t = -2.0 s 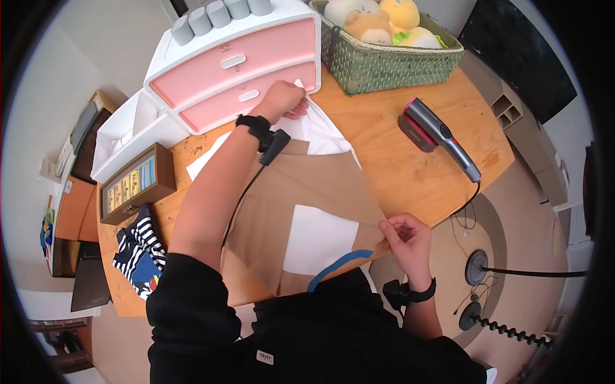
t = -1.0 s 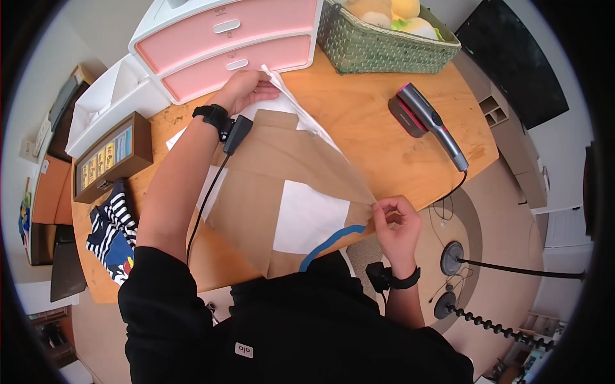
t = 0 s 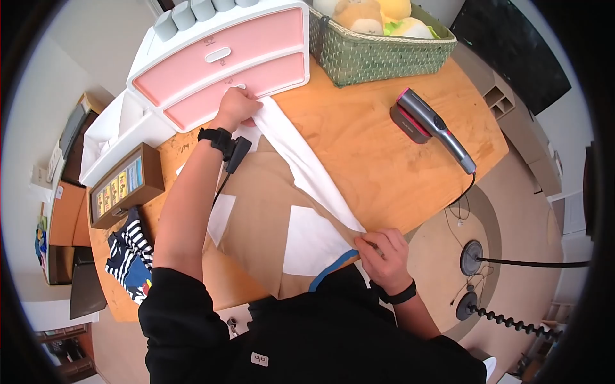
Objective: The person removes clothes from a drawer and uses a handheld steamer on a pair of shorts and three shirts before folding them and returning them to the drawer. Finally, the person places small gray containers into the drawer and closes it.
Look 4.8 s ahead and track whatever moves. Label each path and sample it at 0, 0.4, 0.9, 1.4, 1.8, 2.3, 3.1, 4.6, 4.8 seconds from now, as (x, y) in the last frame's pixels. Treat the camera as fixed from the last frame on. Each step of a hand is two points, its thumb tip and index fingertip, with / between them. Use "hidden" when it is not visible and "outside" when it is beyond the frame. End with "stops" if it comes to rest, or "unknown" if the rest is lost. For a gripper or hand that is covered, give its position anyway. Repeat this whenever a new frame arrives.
white burger-print shirt with tan sleeves: (274, 190) (272, 189) (270, 192) (282, 197) (279, 194) (264, 198) (260, 202) (275, 200) (275, 197)
left hand: (262, 105)/(258, 106) (255, 110)/(250, 110) (247, 112)/(247, 113) (302, 157)/(300, 124) (329, 211)/(325, 166) (223, 181)/(208, 173) (181, 169)/(178, 178) (214, 144)/(211, 145) (214, 146)/(212, 147)
right hand: (364, 247)/(360, 240) (356, 248)/(355, 240) (359, 254)/(354, 246) (374, 252)/(375, 240) (374, 257)/(372, 240) (329, 269)/(330, 261) (277, 298)/(276, 295) (269, 282)/(275, 286) (269, 270)/(275, 273)

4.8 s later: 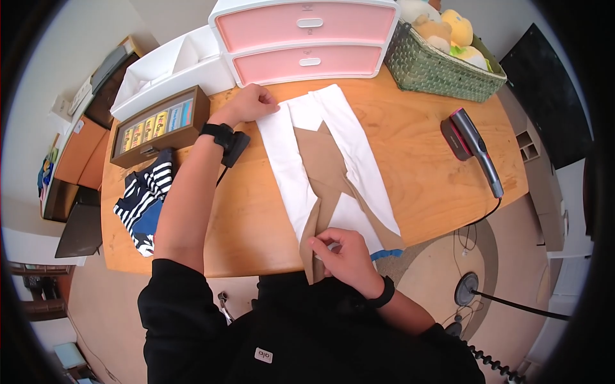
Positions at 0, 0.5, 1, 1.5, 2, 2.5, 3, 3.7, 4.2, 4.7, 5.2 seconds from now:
white burger-print shirt with tan sleeves: (331, 171) (330, 172) (326, 173) (326, 173) (326, 178) (331, 181) (328, 183) (322, 181) (324, 181) (327, 185) (330, 182)
left hand: (275, 109)/(271, 109) (273, 112)/(268, 113) (262, 109)/(260, 109) (262, 109)/(259, 103) (318, 272)/(307, 223) (318, 265)/(301, 275) (315, 272)/(306, 282) (295, 278)/(293, 285) (291, 279)/(287, 285) (298, 280)/(291, 287) (300, 270)/(291, 270)
right hand: (311, 242)/(314, 247) (311, 240)/(315, 244) (309, 241)/(315, 246) (318, 239)/(322, 240) (375, 256)/(385, 221) (433, 217)/(431, 217) (275, 118)/(289, 122) (281, 106)/(285, 106) (297, 99)/(300, 99) (306, 104)/(309, 100) (309, 102)/(312, 98)

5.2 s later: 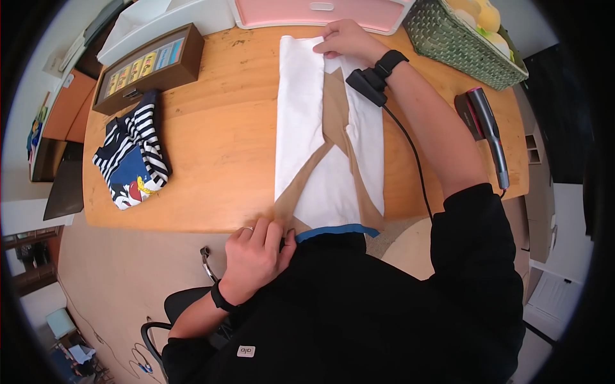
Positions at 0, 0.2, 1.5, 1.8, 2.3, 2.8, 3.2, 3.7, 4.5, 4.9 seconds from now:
white burger-print shirt with tan sleeves: (330, 134) (331, 134) (338, 128) (338, 130) (337, 123) (341, 129) (334, 126) (333, 124) (335, 123) (329, 123)
left hand: (285, 232)/(276, 231) (281, 231)/(279, 228) (304, 219)/(294, 221) (304, 221)/(300, 216) (324, 233)/(316, 181) (332, 145)/(339, 105) (335, 49)/(320, 43) (310, 31)/(303, 29) (339, 32)/(328, 35) (330, 37)/(320, 39)
right hand: (316, 47)/(319, 43) (320, 46)/(324, 43) (319, 64)/(335, 72) (329, 63)/(340, 66) (348, 202)/(344, 152) (347, 188)/(357, 139) (356, 157)/(365, 142) (360, 153)/(369, 143) (363, 157)/(370, 156) (364, 165)/(370, 167)

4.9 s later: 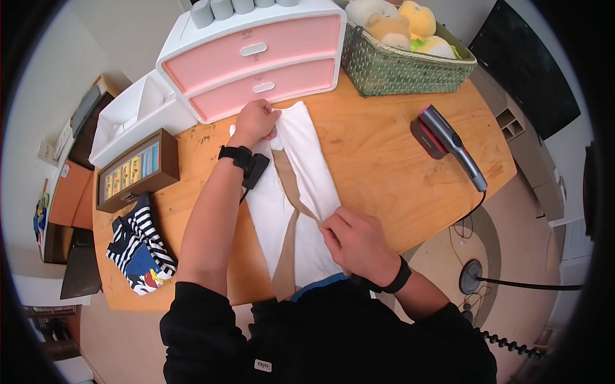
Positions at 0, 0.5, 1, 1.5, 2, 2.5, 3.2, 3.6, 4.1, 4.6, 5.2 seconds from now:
white burger-print shirt with tan sleeves: (293, 199) (294, 201) (294, 198) (296, 205) (296, 215) (291, 203) (295, 219) (291, 214) (290, 212) (287, 215) (289, 221)
left hand: (279, 113)/(271, 118) (277, 120)/(264, 121) (321, 270)/(316, 229) (291, 299)/(295, 274) (286, 303)/(292, 292) (249, 201)/(262, 204) (268, 276)/(264, 267) (248, 215)/(258, 213) (247, 205)/(255, 211) (267, 271)/(267, 272) (269, 271)/(268, 271)
right hand: (326, 230)/(332, 231) (329, 244)/(333, 236) (355, 288)/(347, 258) (366, 276)/(358, 270) (363, 277)/(355, 270) (332, 183)/(326, 182) (361, 242)/(360, 232) (317, 177)/(315, 178) (318, 171)/(319, 176) (337, 230)/(340, 230) (340, 234)/(343, 239)

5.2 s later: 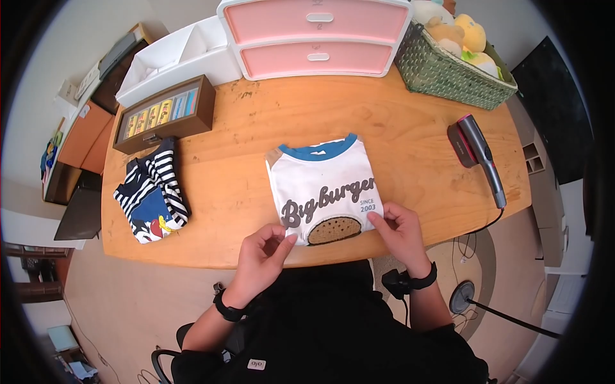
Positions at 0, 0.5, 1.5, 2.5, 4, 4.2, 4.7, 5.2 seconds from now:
white burger-print shirt with tan sleeves: (323, 190) (322, 196) (327, 177) (335, 165) (273, 165) (251, 171) (223, 191) (213, 188)
lower pink drawer: (318, 58) (318, 58) (318, 58) (318, 58) (317, 57) (317, 60) (324, 103) (334, 104)
left hand: (293, 237)/(291, 238) (293, 232)/(289, 241) (296, 163)/(288, 167) (322, 191)/(321, 149) (234, 161)/(233, 154) (212, 173)/(211, 167) (183, 196)/(176, 204) (182, 198)/(176, 202)
right hand: (370, 213)/(371, 220) (367, 213)/(369, 220) (356, 149)/(354, 151) (362, 162)/(374, 129) (316, 50)/(314, 59) (316, 55)/(314, 60) (337, 119)/(329, 123) (245, 162)/(245, 124)

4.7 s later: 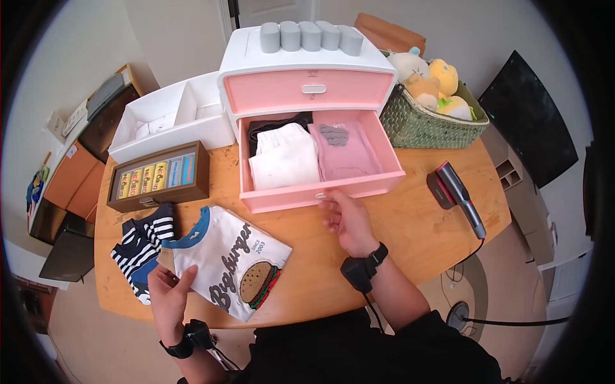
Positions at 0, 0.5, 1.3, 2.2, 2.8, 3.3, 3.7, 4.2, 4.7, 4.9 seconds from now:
white burger-print shirt with tan sleeves: (231, 261) (223, 261) (206, 266) (374, 102) (357, 142) (354, 149) (356, 153) (344, 153) (341, 152) (346, 153)
left hand: (192, 267)/(186, 274) (194, 271)/(188, 274) (176, 278)/(159, 284) (319, 109)/(322, 102) (319, 152)/(328, 145) (327, 174)/(330, 166) (342, 145)/(339, 143) (318, 134)/(307, 122) (324, 143)/(300, 128) (336, 174)/(332, 133)
right hand: (331, 190)/(323, 193) (256, 241)/(253, 205) (231, 239)/(231, 229) (404, 110)/(405, 100) (383, 141)/(378, 126) (387, 166)/(385, 159) (375, 154)/(373, 152) (354, 131)/(355, 127) (349, 133)/(351, 128) (363, 153)/(356, 134)

